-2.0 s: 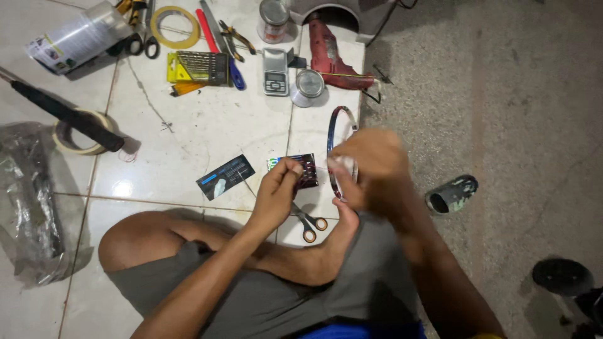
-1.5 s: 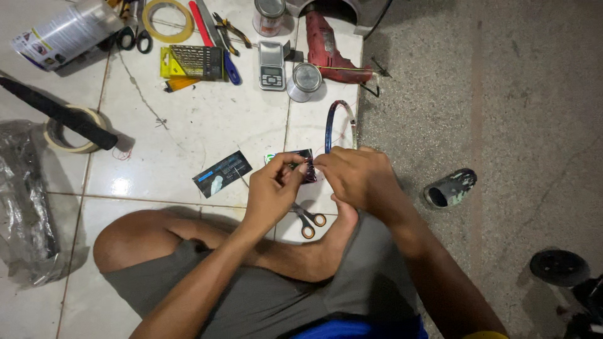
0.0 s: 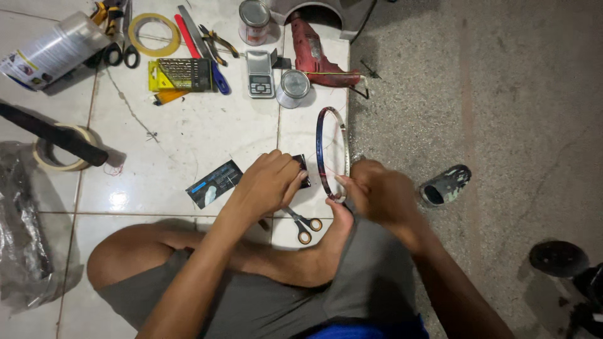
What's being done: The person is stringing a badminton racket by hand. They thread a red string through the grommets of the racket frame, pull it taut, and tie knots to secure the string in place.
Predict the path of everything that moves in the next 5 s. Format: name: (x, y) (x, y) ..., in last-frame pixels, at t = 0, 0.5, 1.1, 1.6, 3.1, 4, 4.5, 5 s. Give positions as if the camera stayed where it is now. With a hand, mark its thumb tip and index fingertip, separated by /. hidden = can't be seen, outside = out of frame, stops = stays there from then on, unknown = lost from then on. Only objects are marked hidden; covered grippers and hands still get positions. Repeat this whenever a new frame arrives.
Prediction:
red racket string: (320, 175) (323, 177) (315, 186) (311, 171) (295, 171) (322, 156) (325, 169) (291, 135)
left hand: (306, 174)/(295, 176) (302, 177)/(279, 192) (298, 176)/(312, 179) (292, 167)/(302, 177) (273, 166)/(276, 182) (309, 179)/(300, 179) (305, 176)/(305, 176) (269, 148)/(264, 124)
right hand: (339, 179)/(362, 190) (347, 180)/(369, 201) (325, 231)/(328, 236) (326, 151)/(342, 69) (357, 171)/(353, 169) (336, 187)/(366, 208) (369, 180)/(357, 170) (335, 195)/(327, 191)

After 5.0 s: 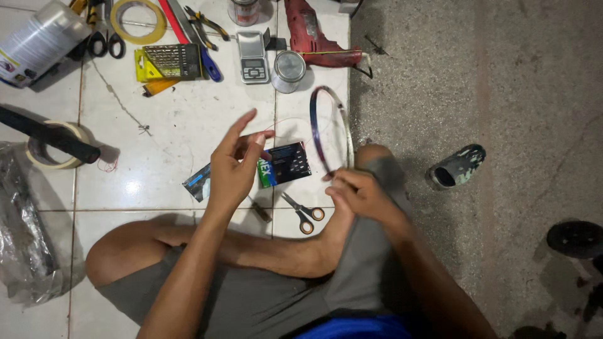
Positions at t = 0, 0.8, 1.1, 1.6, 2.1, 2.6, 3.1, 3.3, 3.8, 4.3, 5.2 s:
badminton racket: (332, 135) (343, 181) (334, 190) (329, 192) (328, 194) (338, 161) (353, 136) (351, 139) (351, 144) (348, 145) (344, 143)
red racket string: (283, 122) hidden hidden (290, 176) (289, 178) (281, 165) (278, 159) (277, 160) (275, 162) (272, 161) (271, 157)
left hand: (260, 138)/(254, 112) (333, 238)/(315, 187) (336, 224)/(322, 212) (334, 224)/(315, 216) (325, 230)/(314, 225) (326, 238)/(311, 223) (331, 234)/(324, 232) (331, 236)/(323, 234) (325, 229)/(310, 241) (331, 240)/(300, 249) (319, 230)/(297, 246)
right hand: (335, 184)/(327, 179) (373, 201)/(354, 201) (361, 213)/(340, 210) (355, 212)/(335, 210) (354, 213)/(334, 212) (349, 228)/(340, 219) (360, 223)/(352, 220) (363, 225)/(354, 222) (376, 220)/(356, 226) (380, 221)/(356, 229) (373, 215)/(350, 223)

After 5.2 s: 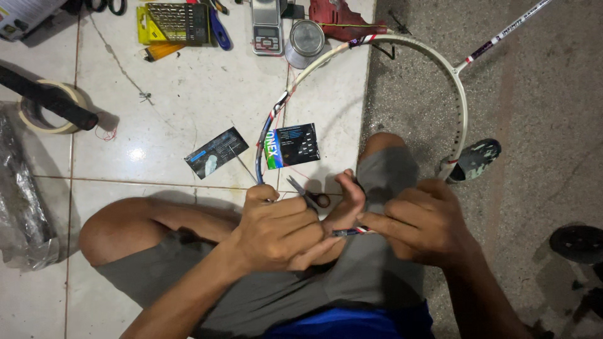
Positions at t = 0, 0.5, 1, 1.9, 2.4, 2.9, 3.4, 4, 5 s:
badminton racket: (364, 132) (386, 129) (389, 126) (363, 207) (361, 232) (358, 232) (356, 230) stops
red racket string: (280, 141) (282, 154) (295, 135) (334, 181) (266, 172) (337, 214) (331, 211) (254, 177) (322, 200)
left hand: (327, 227)/(301, 241) (294, 292)/(231, 218) (230, 181)/(236, 133) (308, 205)/(318, 190) (366, 278)/(364, 247) (364, 276)/(361, 257) (360, 271)/(356, 256) (358, 269)/(348, 255) (357, 265)/(348, 252)
right hand: (386, 213)/(359, 219) (409, 224)/(376, 222) (392, 216)/(372, 215) (395, 213)/(406, 179) (385, 269)/(373, 258) (385, 279)/(371, 262) (381, 276)/(367, 261) (378, 272)/(366, 256) (379, 265)/(366, 254)

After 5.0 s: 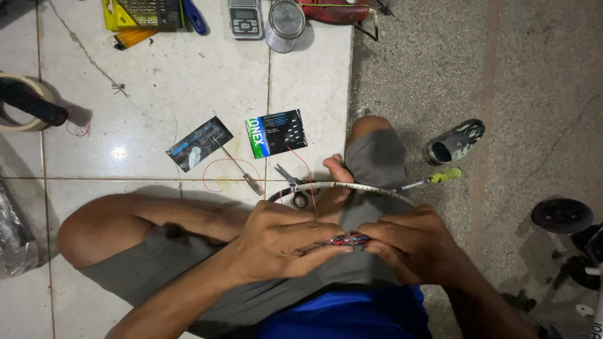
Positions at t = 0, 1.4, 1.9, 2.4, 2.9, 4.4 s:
badminton racket: (343, 211) (342, 211) (340, 210) (340, 209) (339, 209) (332, 199)
red racket string: (310, 184) (302, 193) (304, 188) (309, 195) (301, 182) (220, 162)
left hand: (348, 246)/(339, 234) (344, 248)/(338, 229) (344, 244)/(339, 235) (344, 249)/(338, 234) (340, 249)/(336, 240) (337, 233)/(341, 215)
right hand: (370, 245)/(357, 236) (368, 247)/(354, 225) (367, 247)/(356, 230) (372, 244)/(357, 228) (369, 243)/(357, 227) (362, 223)/(340, 212)

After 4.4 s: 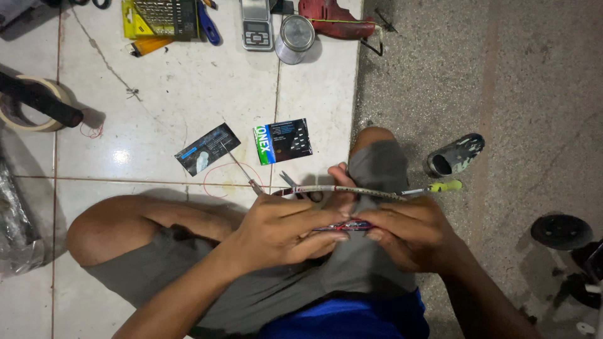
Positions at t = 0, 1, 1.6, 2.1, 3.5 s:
red racket string: (236, 166) (305, 172) stops
left hand: (346, 238)/(350, 220) (337, 241)/(344, 229) (335, 238)/(341, 228) (333, 236)/(343, 224) (334, 232)/(335, 224)

